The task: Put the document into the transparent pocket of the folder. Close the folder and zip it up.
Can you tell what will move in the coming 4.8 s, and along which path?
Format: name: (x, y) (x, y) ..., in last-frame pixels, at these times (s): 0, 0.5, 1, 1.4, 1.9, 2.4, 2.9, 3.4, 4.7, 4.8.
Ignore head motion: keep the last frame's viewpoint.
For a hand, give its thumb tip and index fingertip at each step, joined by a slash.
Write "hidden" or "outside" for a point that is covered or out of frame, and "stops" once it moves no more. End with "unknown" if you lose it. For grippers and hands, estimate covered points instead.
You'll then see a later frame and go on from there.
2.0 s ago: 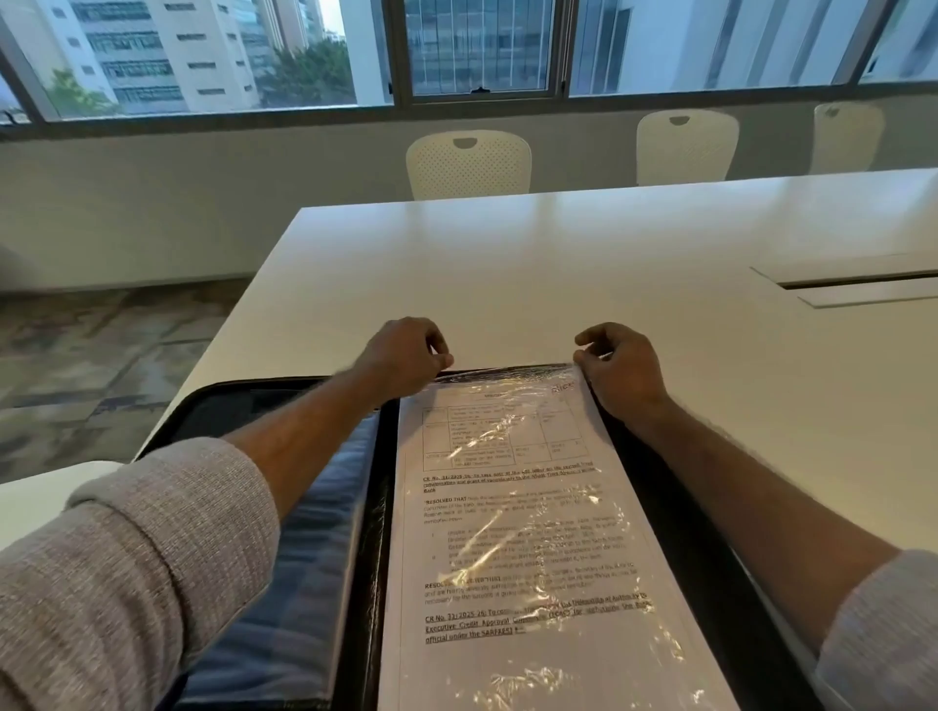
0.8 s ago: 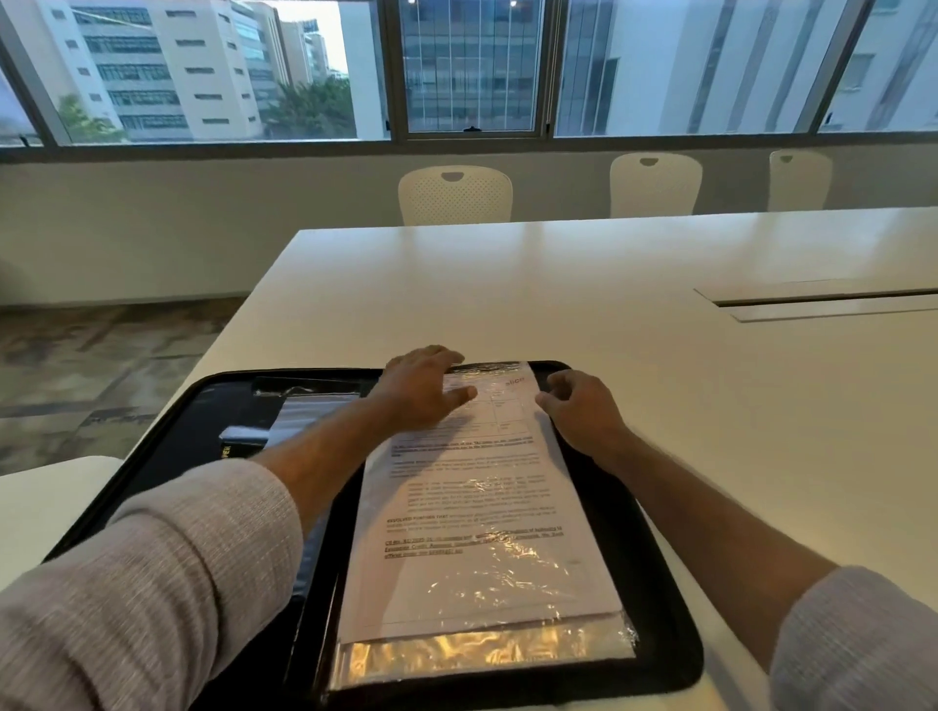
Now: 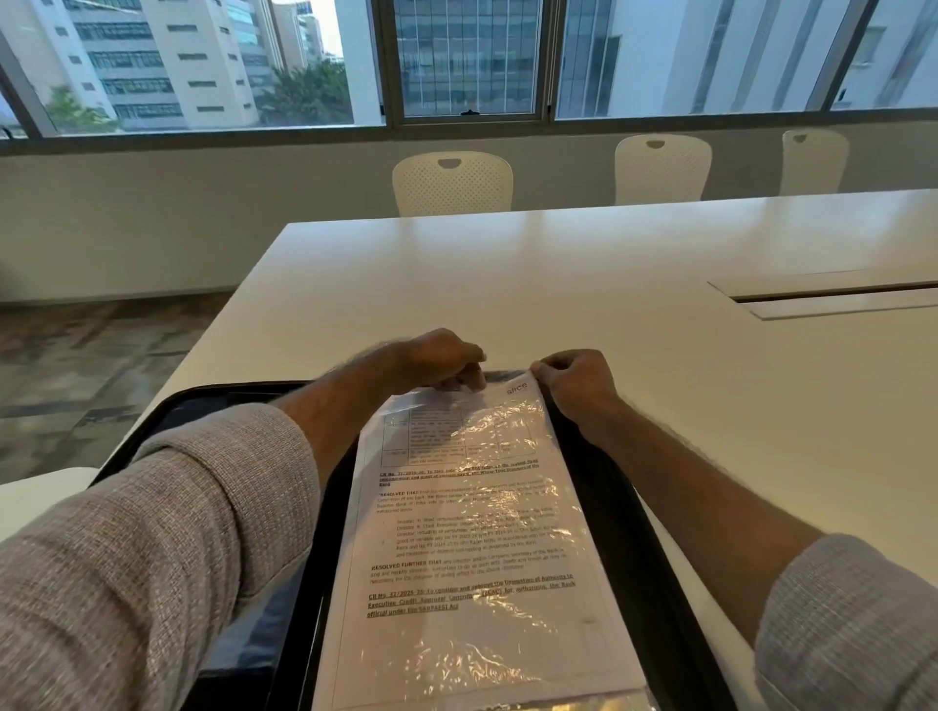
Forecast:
printed white paper document: (466, 523) (467, 526) (463, 534) (479, 550) (481, 543) (483, 538) (482, 543) (476, 533) stops
left hand: (482, 359)/(481, 388) (476, 388)/(480, 386) (476, 393)/(479, 395) (469, 409)/(467, 403) (465, 378)/(453, 391) (447, 418)/(441, 402) (447, 407)/(439, 380) (425, 445)/(385, 394) (104, 649)/(10, 638) (102, 635)/(8, 639)
right hand: (535, 363)/(532, 370) (533, 359)/(530, 373) (528, 365)/(531, 382) (528, 372)/(532, 391) (526, 368)/(525, 384) (526, 369)/(529, 387) (533, 379)/(532, 379) (508, 464)/(522, 404) (433, 619)/(480, 494) (424, 618)/(474, 498)

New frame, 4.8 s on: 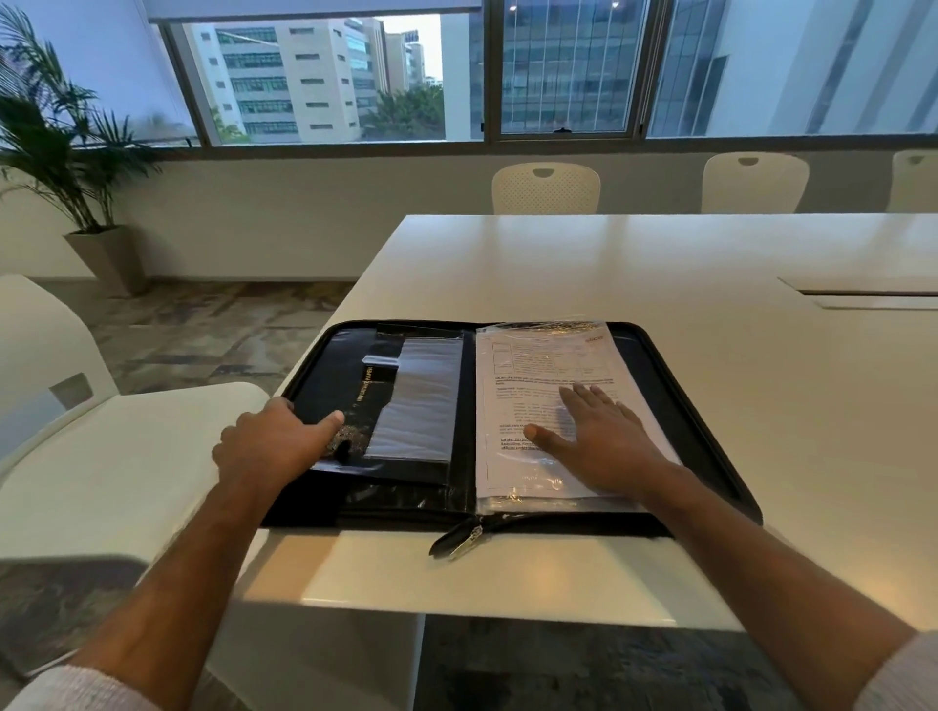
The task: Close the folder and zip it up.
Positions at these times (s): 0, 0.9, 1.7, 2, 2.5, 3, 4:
black zippered portfolio folder: (476, 421) (507, 391) (607, 403) (597, 417) (584, 414) stops
left hand: (339, 414)/(284, 413) (310, 243)/(399, 257) (578, 437)/(534, 379) (574, 450)/(530, 385) (485, 479)/(485, 469) (464, 531)/(476, 512) (469, 529)/(470, 521)
right hand: (528, 429)/(561, 382) (532, 344)/(538, 332) (732, 408)/(714, 402) (709, 457)/(713, 442) (656, 438)/(659, 437) (477, 503)/(496, 524) (494, 528)/(508, 563)

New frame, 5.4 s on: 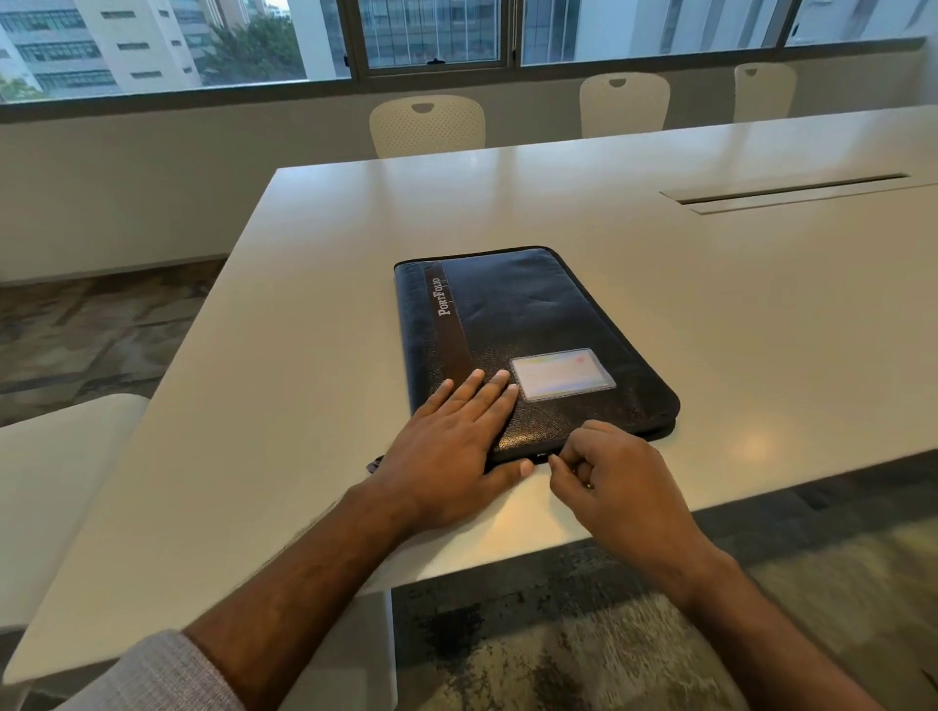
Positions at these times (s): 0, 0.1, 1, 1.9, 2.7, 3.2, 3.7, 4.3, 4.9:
left hand: (536, 461)/(518, 376) (533, 456)/(517, 376) (532, 456)/(519, 378) (532, 455)/(518, 377) (544, 452)/(520, 377) (539, 451)/(517, 379) (639, 360)/(592, 312) (581, 358)/(549, 321) (583, 357)/(550, 317)
right hand: (547, 459)/(566, 479) (557, 454)/(576, 476) (585, 452)/(600, 471) (589, 452)/(603, 470) (547, 472)/(563, 494) (673, 432)/(686, 449) (673, 432)/(677, 437) (670, 380)/(677, 386) (625, 329)/(631, 331)

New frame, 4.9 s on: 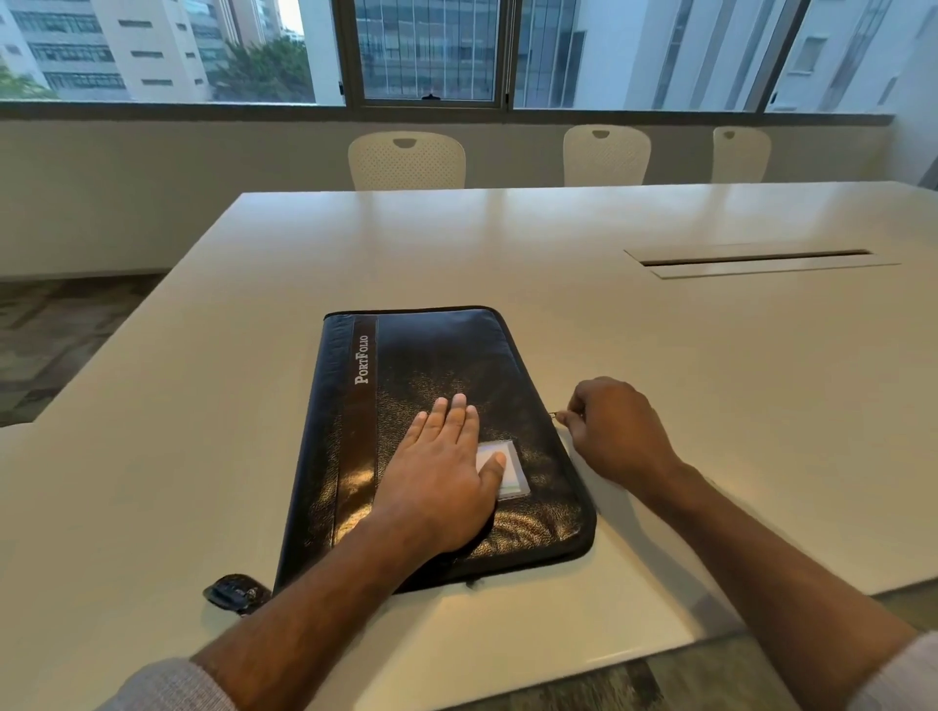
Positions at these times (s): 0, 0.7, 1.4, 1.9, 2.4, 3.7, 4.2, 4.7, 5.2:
black zippered portfolio folder: (432, 434) (428, 434) (416, 447) (431, 424) (425, 423) (435, 431) (433, 441) stops
left hand: (500, 448)/(474, 395) (501, 450)/(476, 396) (490, 408)/(480, 386) (477, 345)/(442, 313) (474, 349)/(443, 314) (475, 312)/(449, 305) (480, 319)/(457, 309) (481, 316)/(458, 308) (472, 305)/(460, 316)
right hand: (558, 412)/(566, 413) (532, 364)/(538, 362) (521, 350)/(531, 353) (527, 342)/(536, 352) (509, 319)/(518, 323) (507, 313)/(516, 319) (510, 311)/(517, 316) (510, 311)/(517, 316) (465, 300)/(464, 297)

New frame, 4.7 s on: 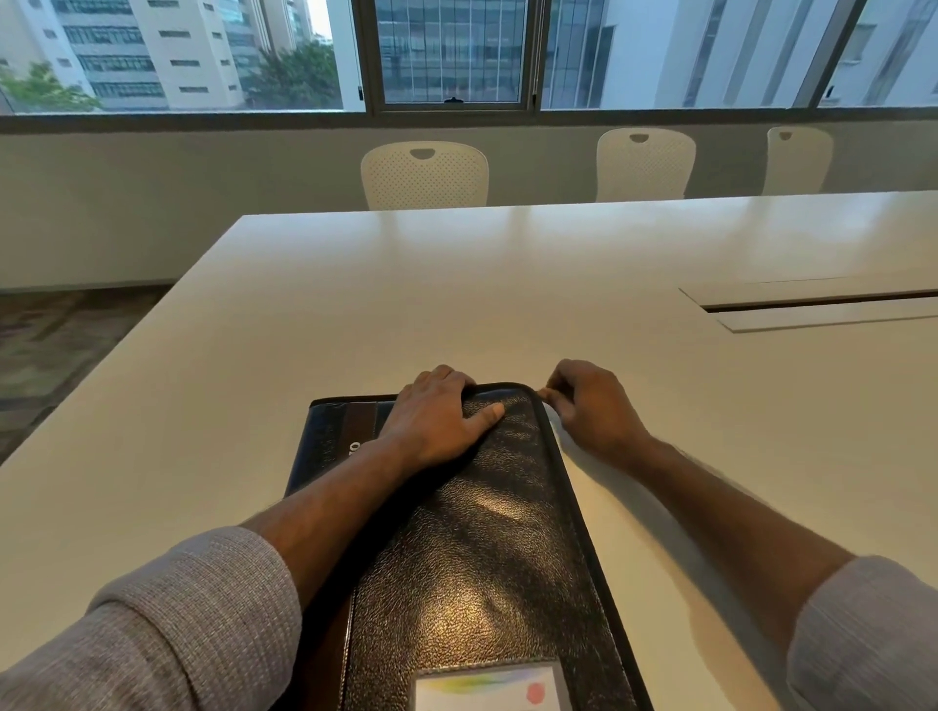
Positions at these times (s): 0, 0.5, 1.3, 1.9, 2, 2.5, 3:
black zippered portfolio folder: (437, 579) (442, 575) (439, 566) (432, 557) (435, 558) stops
left hand: (504, 402)/(475, 382) (493, 384)/(477, 391) (486, 370)/(453, 379) (395, 377)/(373, 385) (384, 380)/(359, 387) (329, 389)/(304, 401) (313, 391)/(292, 414)
right hand: (542, 390)/(550, 397) (483, 374)/(482, 370) (487, 364)/(499, 384) stops

